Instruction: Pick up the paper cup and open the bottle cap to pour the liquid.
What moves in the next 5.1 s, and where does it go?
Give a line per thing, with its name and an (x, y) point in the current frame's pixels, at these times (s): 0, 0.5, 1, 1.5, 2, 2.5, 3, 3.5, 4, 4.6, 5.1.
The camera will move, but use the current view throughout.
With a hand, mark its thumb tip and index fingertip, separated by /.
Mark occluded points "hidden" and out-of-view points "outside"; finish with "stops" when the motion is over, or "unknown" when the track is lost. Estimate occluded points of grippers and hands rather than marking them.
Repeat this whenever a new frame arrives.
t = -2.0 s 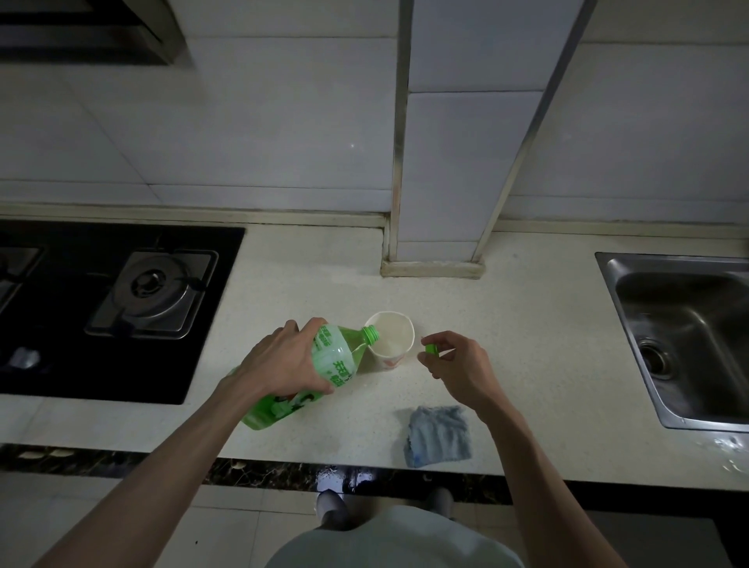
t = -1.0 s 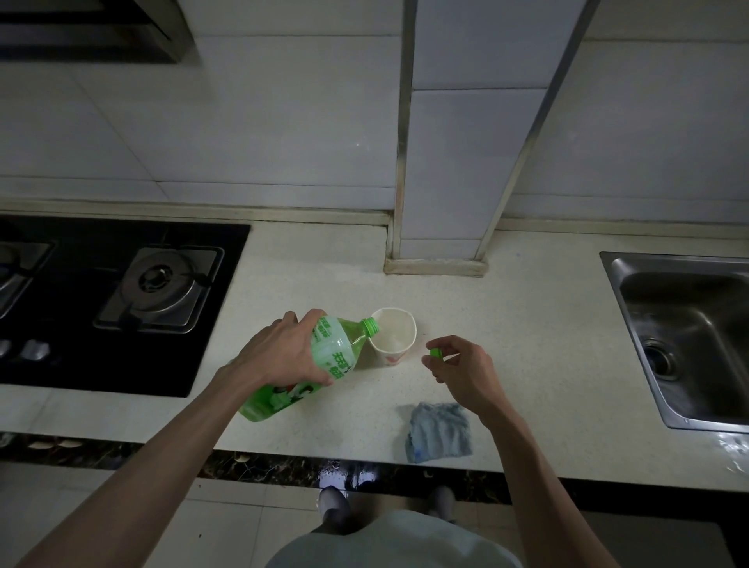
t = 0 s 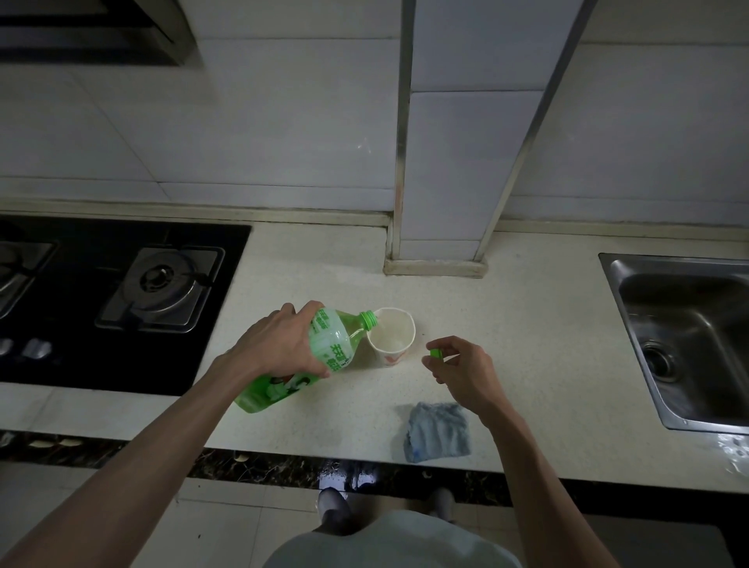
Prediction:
green plastic drink bottle: (302, 361) (301, 357) (303, 355) (302, 354) (301, 353) (297, 352) (296, 353) (294, 355) (297, 358) (306, 353) (336, 350)
green bottle cap: (437, 354) (434, 351) (435, 348) (433, 347) (432, 345) (430, 343) (428, 344) (425, 346) (430, 351) (433, 345) (407, 300)
left hand: (333, 373)/(323, 306) (332, 369)/(322, 301) (333, 367)/(323, 300) (331, 367)/(323, 299) (330, 366)/(321, 297) (328, 365)/(320, 298) (327, 365)/(318, 297) (325, 369)/(317, 299) (330, 372)/(321, 303) (338, 369)/(327, 297) (361, 379)/(349, 298)
right hand: (426, 356)/(429, 345) (424, 353)/(427, 342) (424, 351)/(427, 340) (423, 349)/(426, 338) (422, 347)/(425, 338) (420, 346)/(423, 336) (418, 347)/(421, 337) (415, 348)/(418, 337) (421, 353)/(423, 343) (424, 346)/(426, 335) (408, 303)/(409, 291)

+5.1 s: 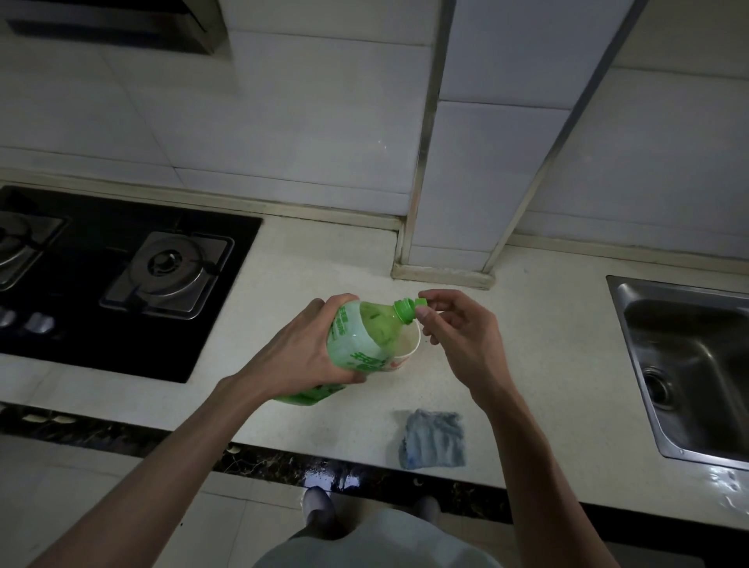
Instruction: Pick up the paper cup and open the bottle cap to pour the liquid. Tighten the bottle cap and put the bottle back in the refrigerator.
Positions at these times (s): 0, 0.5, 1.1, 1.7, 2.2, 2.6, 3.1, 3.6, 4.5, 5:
green plastic drink bottle: (344, 350) (328, 361) (317, 362) (318, 353) (323, 351) (314, 351) (292, 350) (269, 344) (254, 339) (230, 352)
green bottle cap: (419, 306) (402, 301) (389, 302) (390, 296) (390, 289) (384, 297) (355, 306) hidden hidden (226, 275)
left hand: (367, 381)/(361, 299) (350, 387)/(355, 304) (341, 388)/(345, 303) (342, 381)/(344, 300) (345, 380)/(351, 297) (332, 383)/(343, 296) (308, 382)/(319, 295) (283, 378)/(293, 291) (278, 370)/(256, 296) (270, 362)/(190, 317)
right hand: (420, 309)/(421, 298) (408, 316)/(390, 285) (394, 261)/(405, 328) (396, 268)/(408, 316) (370, 293)/(398, 302) (357, 284)/(387, 301) (338, 268)/(368, 319) (316, 265)/(341, 314) (308, 279)/(319, 307) (271, 298)/(262, 302)

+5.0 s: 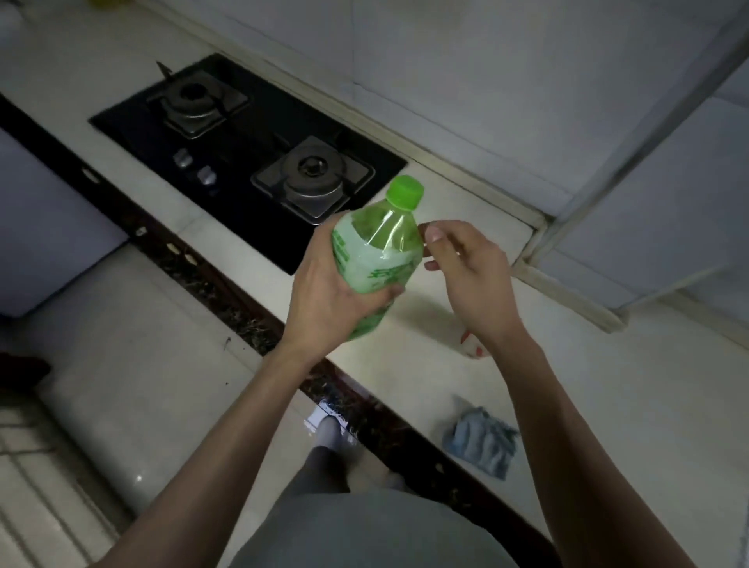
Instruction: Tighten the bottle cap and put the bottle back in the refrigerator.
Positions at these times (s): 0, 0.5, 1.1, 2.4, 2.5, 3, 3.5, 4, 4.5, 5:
green plastic drink bottle: (374, 263) (217, 347) outside outside outside outside outside outside outside outside
green bottle cap: (405, 192) (186, 229) outside outside outside outside outside outside outside outside
left hand: (404, 290)/(355, 216) (268, 351)/(155, 292) outside outside outside outside outside outside outside outside
right hand: (433, 232)/(419, 232) (274, 296)/(261, 278) outside outside outside outside outside outside outside outside

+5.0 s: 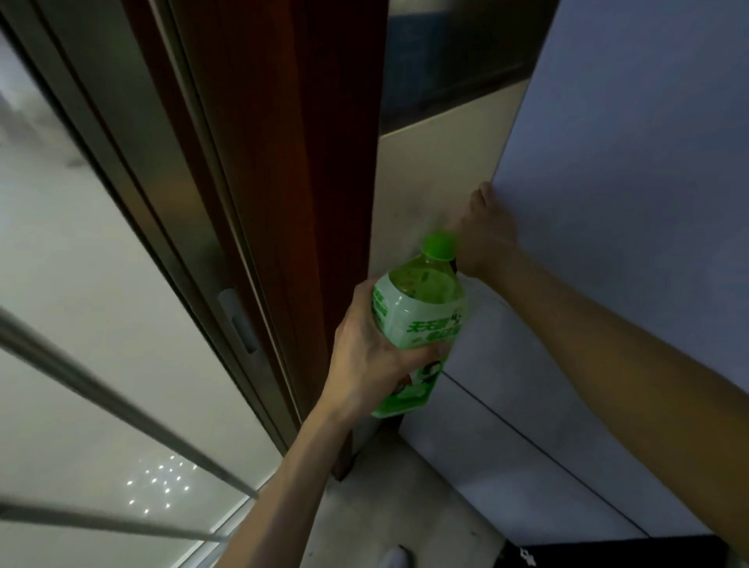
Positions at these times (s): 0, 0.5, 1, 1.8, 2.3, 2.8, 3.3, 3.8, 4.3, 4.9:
green plastic drink bottle: (417, 331) (332, 372) (323, 489) outside outside outside (664, 527) (723, 184) outside hidden
green bottle cap: (440, 246) (362, 284) (373, 396) outside outside outside outside outside outside hidden
upper refrigerator door: (632, 199) (663, 266) outside outside outside hidden hidden hidden hidden hidden
left hand: (444, 350)/(396, 277) (343, 402)/(320, 309) outside/(318, 407) outside outside outside outside/(695, 434) outside outside unknown
right hand: (455, 242)/(471, 232) (421, 318)/(423, 294) (411, 534)/(419, 555) outside outside outside outside outside outside unknown

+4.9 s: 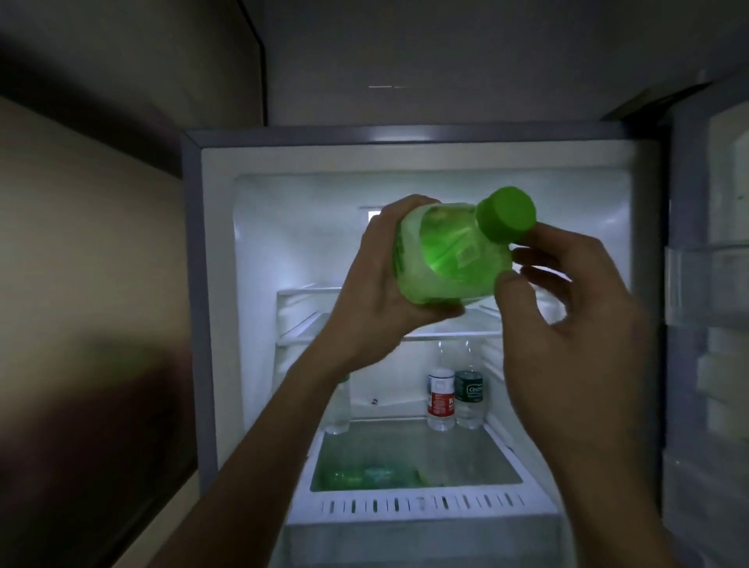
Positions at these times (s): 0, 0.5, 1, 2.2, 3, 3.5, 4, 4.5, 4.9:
green plastic drink bottle: (447, 253) (427, 253) (417, 258) (414, 261) stops
green bottle cap: (508, 214) (458, 247) (439, 257) (419, 262) stops
left hand: (459, 308)/(420, 212) (438, 286)/(414, 219) (429, 287)/(413, 225) (405, 269)/(414, 245) (417, 259)/(424, 255) (384, 456)/(379, 451) outside outside unknown
right hand: (510, 271)/(514, 222) (445, 280)/(454, 245) (424, 280)/(438, 253) (426, 282)/(425, 273) (439, 295)/(437, 287) (443, 419)/(434, 415) outside outside unknown

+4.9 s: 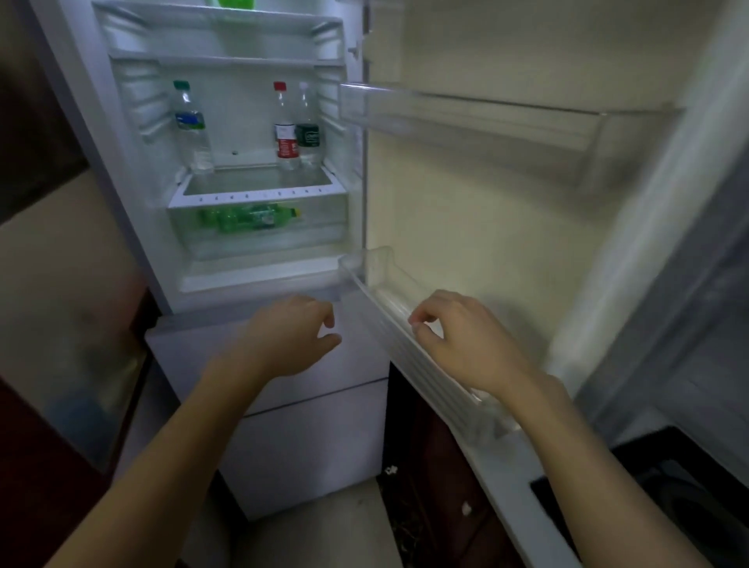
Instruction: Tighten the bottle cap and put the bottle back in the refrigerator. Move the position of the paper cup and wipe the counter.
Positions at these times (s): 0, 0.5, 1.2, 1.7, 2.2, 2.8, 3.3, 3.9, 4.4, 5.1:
upper refrigerator door: (538, 205) (538, 205) (473, 195) (335, 174) (272, 155) (232, 156) (243, 169) (235, 191) (235, 191) hidden
left hand: (343, 329)/(334, 317) (559, 440)/(546, 420) (536, 507)/(494, 409) (367, 519)/(302, 442) (189, 427)/(161, 393) (129, 303)/(111, 286) (145, 285)/(119, 272) (247, 287)/(247, 275) (492, 459)/(490, 438) outside
right hand: (418, 317)/(411, 322) outside (644, 333)/(657, 284) (349, 353)/(394, 296) (191, 295)/(177, 248) (189, 233)/(160, 198) (207, 239)/(181, 202) (340, 287)/(338, 272) (604, 520)/(597, 504) outside

